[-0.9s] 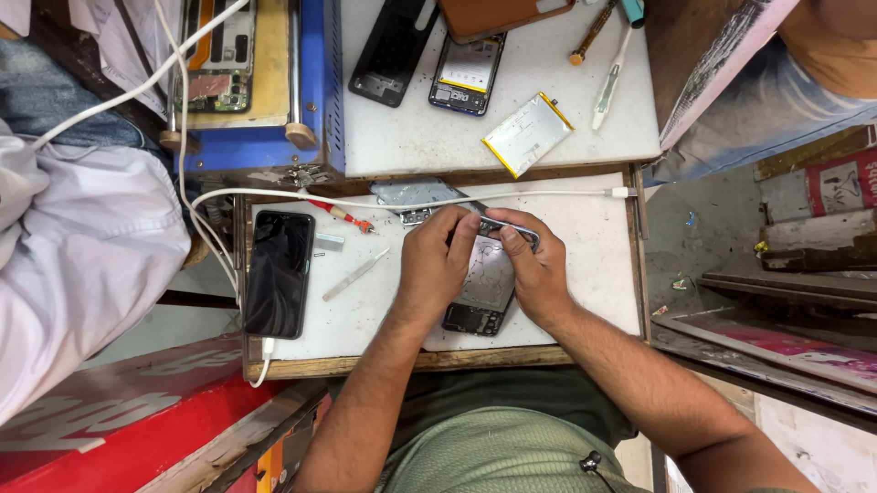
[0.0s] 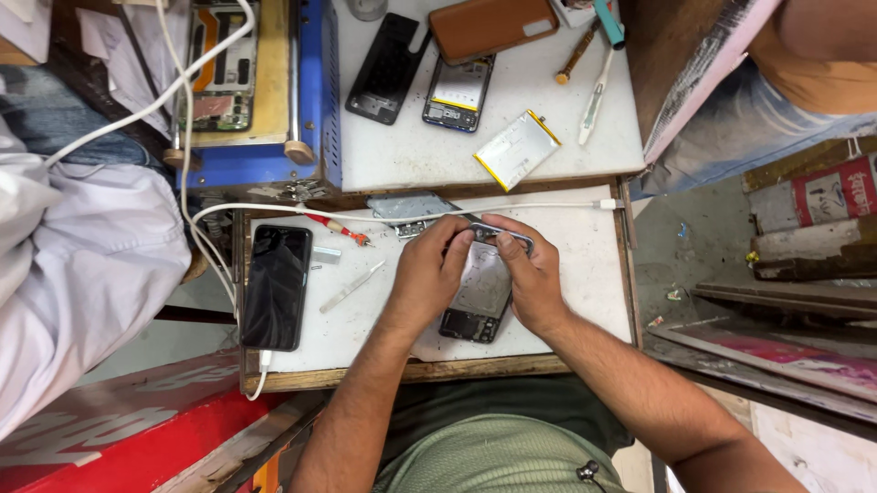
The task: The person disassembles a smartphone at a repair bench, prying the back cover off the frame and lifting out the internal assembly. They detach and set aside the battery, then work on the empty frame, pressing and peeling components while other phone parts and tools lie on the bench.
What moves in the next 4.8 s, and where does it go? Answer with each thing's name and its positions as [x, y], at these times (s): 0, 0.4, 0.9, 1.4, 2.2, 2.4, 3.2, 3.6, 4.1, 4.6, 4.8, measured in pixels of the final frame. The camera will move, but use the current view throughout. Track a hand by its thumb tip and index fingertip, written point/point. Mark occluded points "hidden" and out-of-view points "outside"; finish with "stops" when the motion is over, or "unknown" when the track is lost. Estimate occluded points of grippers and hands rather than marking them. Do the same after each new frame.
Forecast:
left hand: [471, 232]/[469, 231] [464, 242]/[466, 225] [468, 250]/[462, 245] [449, 284]/[438, 288] [462, 250]/[458, 238] [464, 251]/[459, 241] [467, 246]/[457, 246] [474, 260]/[465, 262] [426, 285]/[421, 289] [465, 259]/[462, 244] [468, 247]/[462, 250]

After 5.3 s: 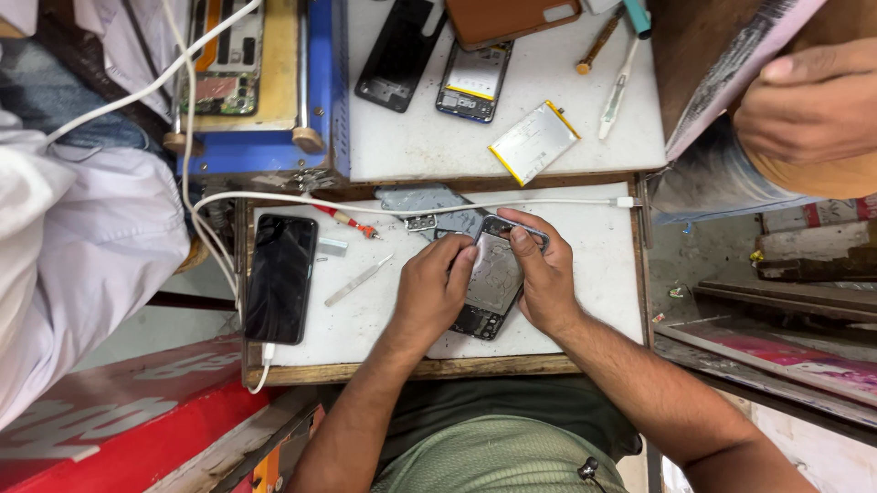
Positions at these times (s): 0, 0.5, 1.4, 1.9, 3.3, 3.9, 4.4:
left hand: [473, 249]/[470, 246] [479, 250]/[477, 248] [471, 255]/[471, 249] [477, 245]/[475, 246] [470, 257]/[466, 251] [483, 280]/[474, 278] [462, 260]/[457, 253]
right hand: [520, 232]/[502, 215] [522, 230]/[507, 214] [516, 231]/[501, 215] [516, 234]/[504, 216] [514, 243]/[503, 220] [504, 252]/[500, 222] [506, 256]/[503, 224]

